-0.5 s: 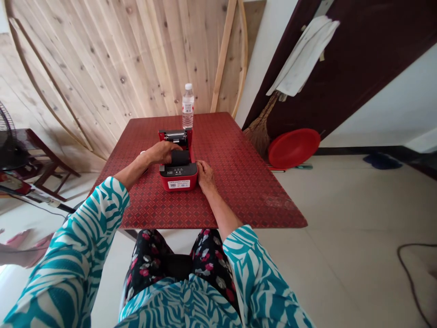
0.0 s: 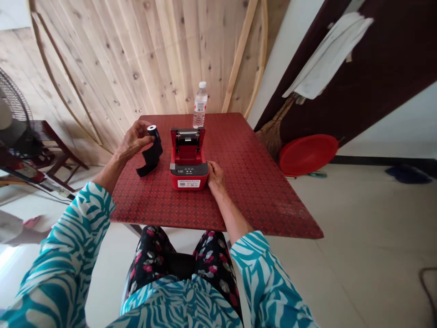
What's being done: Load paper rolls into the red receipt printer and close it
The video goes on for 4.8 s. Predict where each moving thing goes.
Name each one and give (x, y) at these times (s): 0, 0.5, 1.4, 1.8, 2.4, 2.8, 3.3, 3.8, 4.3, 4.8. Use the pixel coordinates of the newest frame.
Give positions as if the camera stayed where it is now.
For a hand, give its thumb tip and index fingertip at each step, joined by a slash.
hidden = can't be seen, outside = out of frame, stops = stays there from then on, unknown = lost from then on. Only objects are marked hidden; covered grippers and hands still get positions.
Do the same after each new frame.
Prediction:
black paper roll with white core: (154, 138) (158, 143) (163, 150) stops
black paper roll with white core: (150, 161) (152, 160) (155, 159) (143, 146) (185, 157) (185, 158) (189, 161) (189, 161) hidden hidden
right hand: (208, 163)/(201, 164) (207, 164)/(202, 164) (207, 164)/(202, 164) (207, 164)/(201, 164) (206, 163)/(199, 164) (206, 163)/(199, 163) (208, 161)/(202, 162) (208, 128)/(199, 129) (209, 157)/(197, 157) (212, 162)/(198, 158)

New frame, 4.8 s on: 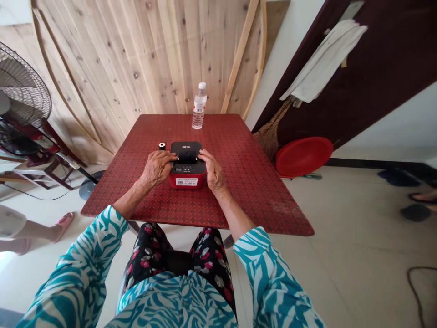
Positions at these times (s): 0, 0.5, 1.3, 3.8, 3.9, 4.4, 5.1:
black paper roll with white core: hidden hidden hidden (188, 155) (188, 156) (190, 154) (170, 146)
left hand: (169, 163)/(179, 161) (181, 180)/(172, 163) (179, 179)/(173, 160) (174, 152)/(174, 151) (178, 154)/(180, 152) (187, 157)/(191, 154) (170, 149)/(171, 135)

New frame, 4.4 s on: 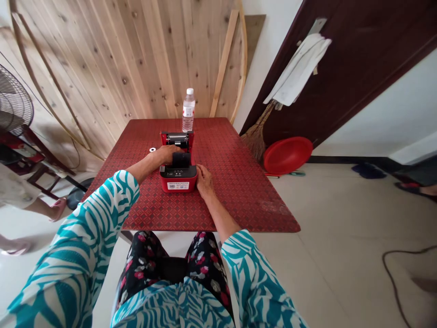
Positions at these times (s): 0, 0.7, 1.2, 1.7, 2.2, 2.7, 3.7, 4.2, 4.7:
black paper roll with white core: (153, 151) (153, 151) (153, 151) (153, 151) (152, 156) (149, 148) (180, 161) (178, 165) (177, 167)
black paper roll with white core: (180, 159) (158, 154) (126, 174) (140, 162) stops
left hand: (177, 162)/(181, 159) (159, 155)/(159, 141) (135, 171)/(131, 163) (142, 164)/(142, 155) (150, 158)/(152, 155) (150, 148)/(148, 142) (172, 165)/(176, 166) (178, 166)/(180, 166) (177, 170)/(180, 170)
right hand: (196, 167)/(190, 166) (196, 167)/(191, 166) (196, 169)/(192, 168) (196, 168)/(192, 167) (196, 168)/(191, 167) (196, 167)/(190, 166) (195, 167)/(189, 166) (195, 167)/(189, 166) (200, 154)/(197, 152)

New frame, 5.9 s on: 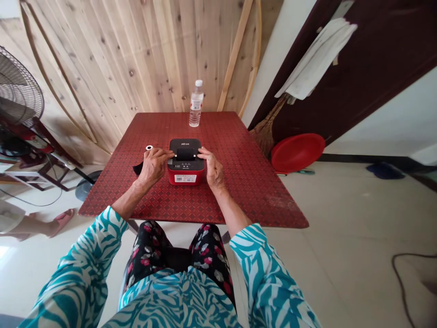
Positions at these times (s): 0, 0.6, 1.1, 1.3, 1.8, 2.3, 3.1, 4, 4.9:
black paper roll with white core: hidden hidden hidden hidden hidden hidden (184, 152) (189, 153) (164, 150)
left hand: (165, 158)/(174, 157) (169, 160)/(165, 168) unknown

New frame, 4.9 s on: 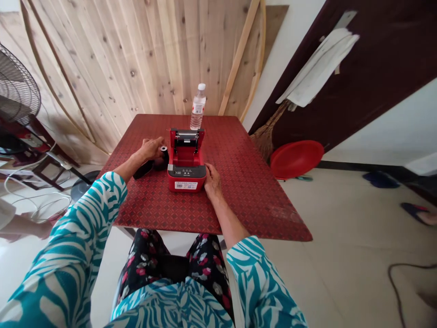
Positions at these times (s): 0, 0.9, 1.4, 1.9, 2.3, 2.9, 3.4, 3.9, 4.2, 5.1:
black paper roll with white core: hidden (144, 153) (186, 156) (184, 159) (186, 163) (188, 164) hidden hidden hidden hidden
left hand: (162, 153)/(164, 145) (145, 151)/(147, 143) (187, 160)/(190, 154) (183, 161)/(188, 162) (184, 168)/(185, 167) (184, 169)/(184, 169) (171, 162)/(177, 160) (167, 165)/(174, 163) (163, 167)/(163, 171) (170, 165)/(167, 172)
right hand: (205, 166)/(199, 165) (205, 166)/(199, 164) (204, 166)/(197, 164) (203, 166)/(197, 164) (203, 166)/(198, 165) (206, 127)/(197, 128) (212, 161)/(203, 153) (213, 164)/(204, 154) (208, 164)/(203, 160) (205, 166)/(199, 163)

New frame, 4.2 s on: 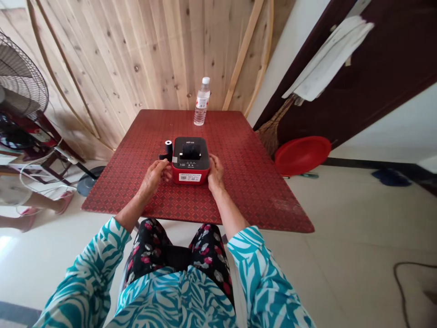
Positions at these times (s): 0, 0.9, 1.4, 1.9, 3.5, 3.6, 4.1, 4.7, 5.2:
black paper roll with white core: hidden hidden hidden (190, 154) (189, 149) (189, 149) (175, 141) (156, 149) (159, 155)
left hand: (168, 159)/(168, 164) (175, 158)/(172, 164) (174, 159)/(171, 166) (173, 160)/(172, 164) (186, 150)/(193, 147) (186, 151)/(194, 149) (173, 146)/(178, 136) (154, 154)/(154, 146) (165, 149)/(168, 145)

